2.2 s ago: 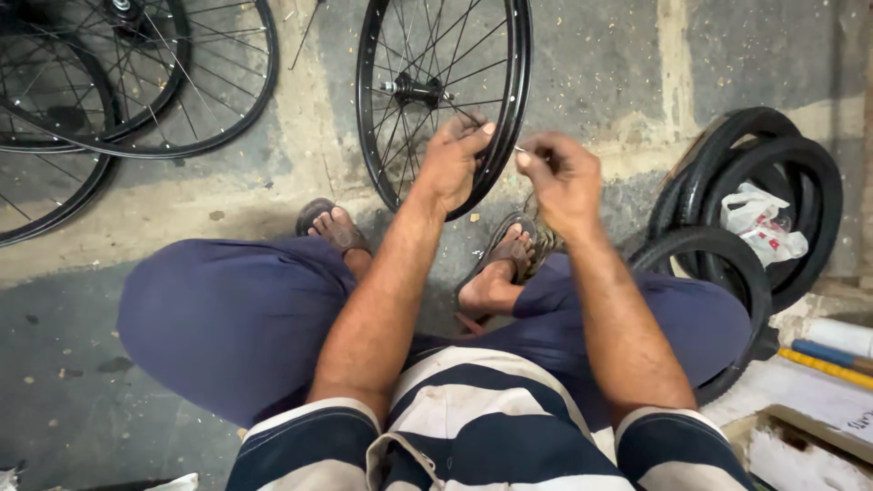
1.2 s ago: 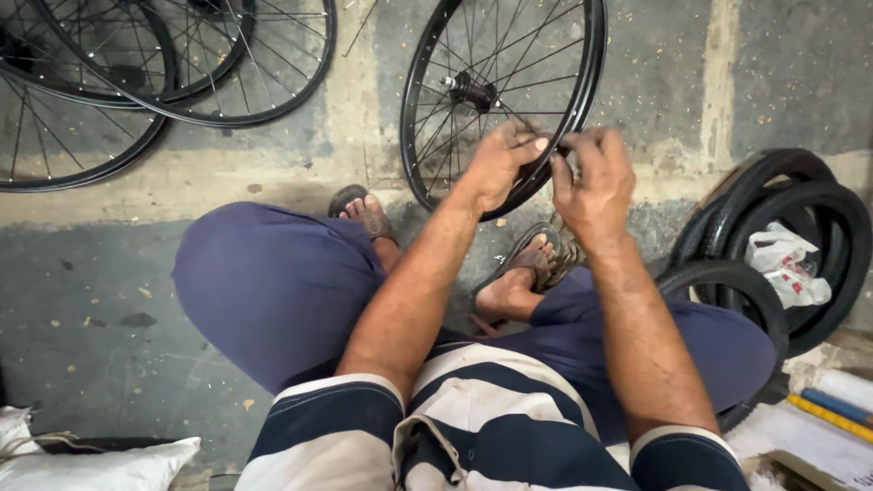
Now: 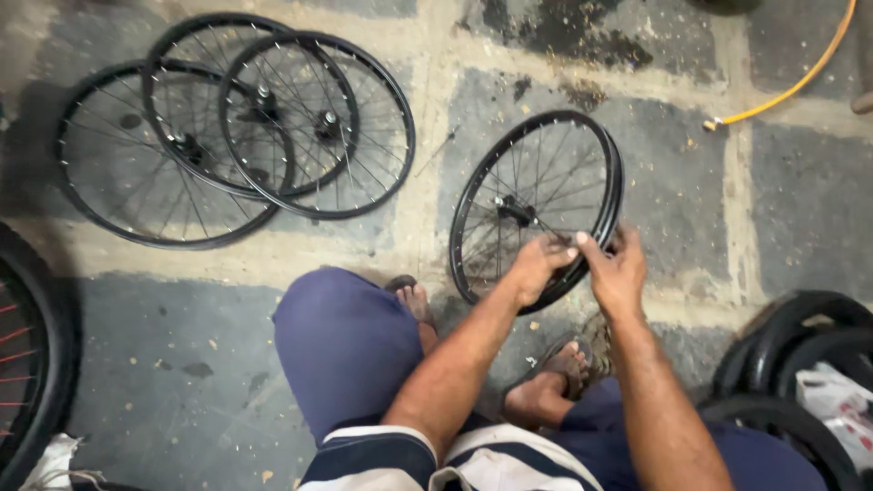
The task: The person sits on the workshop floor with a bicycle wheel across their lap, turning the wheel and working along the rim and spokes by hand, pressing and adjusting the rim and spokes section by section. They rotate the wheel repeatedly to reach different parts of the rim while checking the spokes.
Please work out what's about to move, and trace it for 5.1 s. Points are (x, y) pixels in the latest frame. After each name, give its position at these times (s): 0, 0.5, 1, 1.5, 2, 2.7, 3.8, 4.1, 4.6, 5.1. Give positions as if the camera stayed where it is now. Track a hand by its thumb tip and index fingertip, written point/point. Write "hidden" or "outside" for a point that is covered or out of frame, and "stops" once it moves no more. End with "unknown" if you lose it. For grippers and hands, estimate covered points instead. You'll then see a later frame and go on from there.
black spoked bicycle wheel: (533, 210) (534, 224) (539, 222) (542, 223) (548, 227) (553, 230) (552, 237) stops
left hand: (579, 248)/(579, 238) (495, 241)/(481, 238) (497, 249)/(484, 241) (527, 265)/(511, 262) (549, 294)/(539, 287) (559, 308)/(559, 297) (549, 288)/(524, 272) (557, 310)/(553, 306) (544, 319)/(536, 293) (554, 294)/(541, 294)
right hand: (585, 237)/(611, 221) (572, 215)/(604, 195) (583, 207)/(618, 187) (581, 213)/(618, 188) (595, 217)/(636, 187) (604, 226)/(639, 202) (604, 241)/(642, 222) (600, 231)/(643, 208) (606, 241)/(652, 213) (616, 248)/(654, 222)

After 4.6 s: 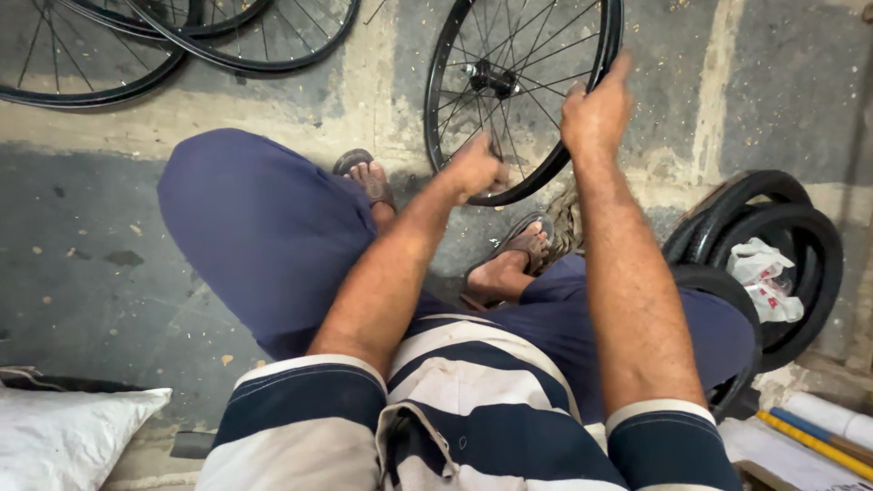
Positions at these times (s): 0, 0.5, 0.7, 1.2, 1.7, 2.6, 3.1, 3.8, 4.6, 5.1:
black spoked bicycle wheel: (518, 79) (525, 81) (525, 81) (515, 92) (508, 129) (530, 31) (518, 31) (501, 45) stops
small silver spoke nipple: hidden hidden hidden hidden hidden hidden hidden (566, 122) (555, 100) hidden
left hand: (508, 175)/(500, 150) (520, 147)/(506, 149) (520, 141)/(501, 150) (536, 149)/(517, 144) (558, 124)/(561, 121) (556, 71)/(550, 70) (549, 73)/(545, 75) (534, 82)/(534, 83) stops
right hand: (581, 84)/(634, 47) (590, 90)/(636, 59) (589, 87)/(641, 57) (584, 69)/(605, 66) (581, 139)/(588, 126) (484, 221)/(490, 230) (553, 161)/(556, 152) (566, 129)/(571, 119) (555, 111)/(565, 95) (548, 98)/(556, 83)

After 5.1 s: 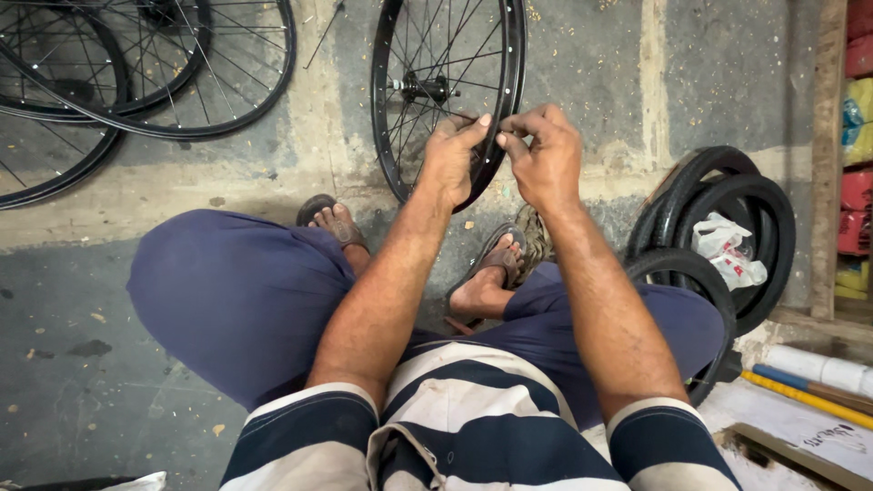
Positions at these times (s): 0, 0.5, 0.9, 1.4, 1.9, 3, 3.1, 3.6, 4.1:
black spoked bicycle wheel: (445, 87) (443, 88) (441, 89) (448, 126) (455, 159) (472, 124) (468, 128) (445, 162) (449, 117)
right hand: (501, 139)/(507, 125) (501, 135)/(502, 120) (500, 136)/(500, 125) (503, 184)/(510, 181) (474, 255)/(476, 253) (469, 231)/(468, 223) (478, 208)/(477, 202) (567, 157)/(566, 156) (531, 120)/(538, 123)

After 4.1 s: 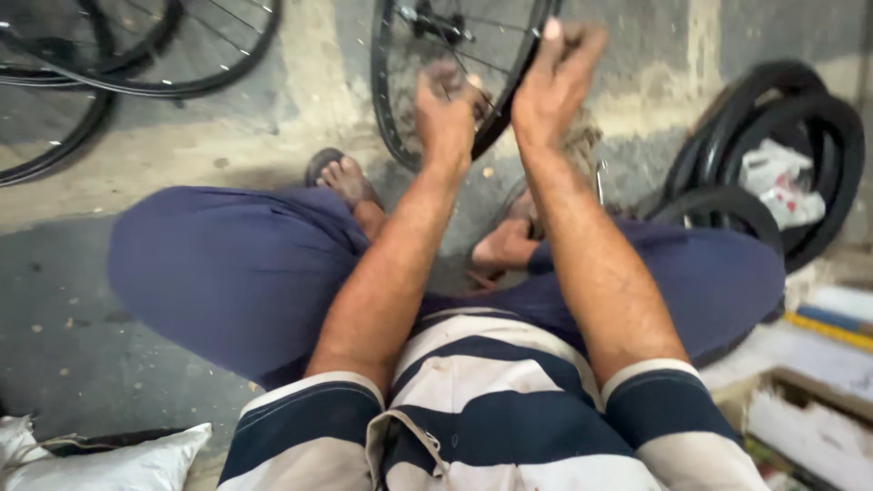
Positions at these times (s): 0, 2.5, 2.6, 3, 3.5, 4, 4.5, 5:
black spoked bicycle wheel: (461, 38) (430, 112) (431, 110) (438, 113) (468, 64) (477, 41) stops
left hand: (480, 88)/(458, 69) (502, 93)/(502, 88) (501, 94)/(503, 86) (506, 100)/(510, 91) (523, 101)/(518, 94) (543, 101)/(530, 94) (455, 92)/(446, 88) (480, 72)/(476, 74)

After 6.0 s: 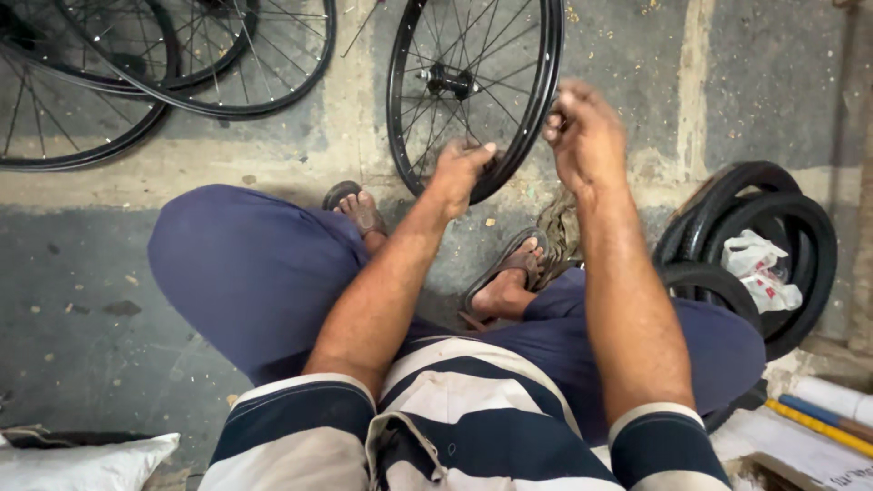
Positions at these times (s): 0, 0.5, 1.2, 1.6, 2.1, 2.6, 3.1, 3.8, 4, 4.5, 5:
black spoked bicycle wheel: (471, 80) (457, 78) (451, 86) stops
left hand: (495, 146)/(492, 148) (488, 126)/(501, 133) (494, 118)/(496, 117) (490, 116)/(493, 118) (492, 114)/(495, 118) (492, 115)/(493, 119) (492, 123)/(492, 115) (491, 125)/(494, 108) (493, 125)/(495, 108) (495, 126)/(496, 110) (496, 123)/(496, 116)
right hand: (563, 98)/(559, 90) (558, 120)/(553, 94) (541, 158)/(535, 153) (533, 161)/(539, 156) (517, 148)/(523, 139) (509, 138)/(512, 123) (504, 138)/(513, 126) (509, 131)/(515, 119) (509, 133)/(518, 117) (511, 134)/(519, 118) (517, 139)/(527, 128)

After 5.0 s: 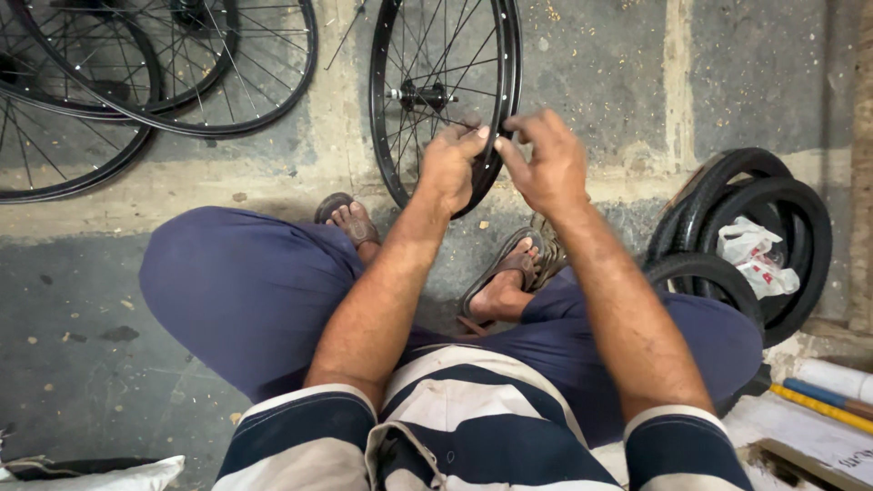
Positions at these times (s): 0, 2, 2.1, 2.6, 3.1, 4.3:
black spoked bicycle wheel: (442, 94) (440, 162) (450, 130) (447, 99) (446, 99) (453, 99)
left hand: (485, 128)/(485, 121) (479, 142)/(481, 144) (486, 139)/(491, 148) (490, 127)/(491, 119) (493, 125)/(494, 116) (504, 134)/(500, 122)
right hand: (506, 144)/(515, 132) (544, 160)/(541, 167) (541, 174)/(530, 171) (522, 152)/(524, 143) (511, 139)/(515, 129) (522, 146)/(527, 134)

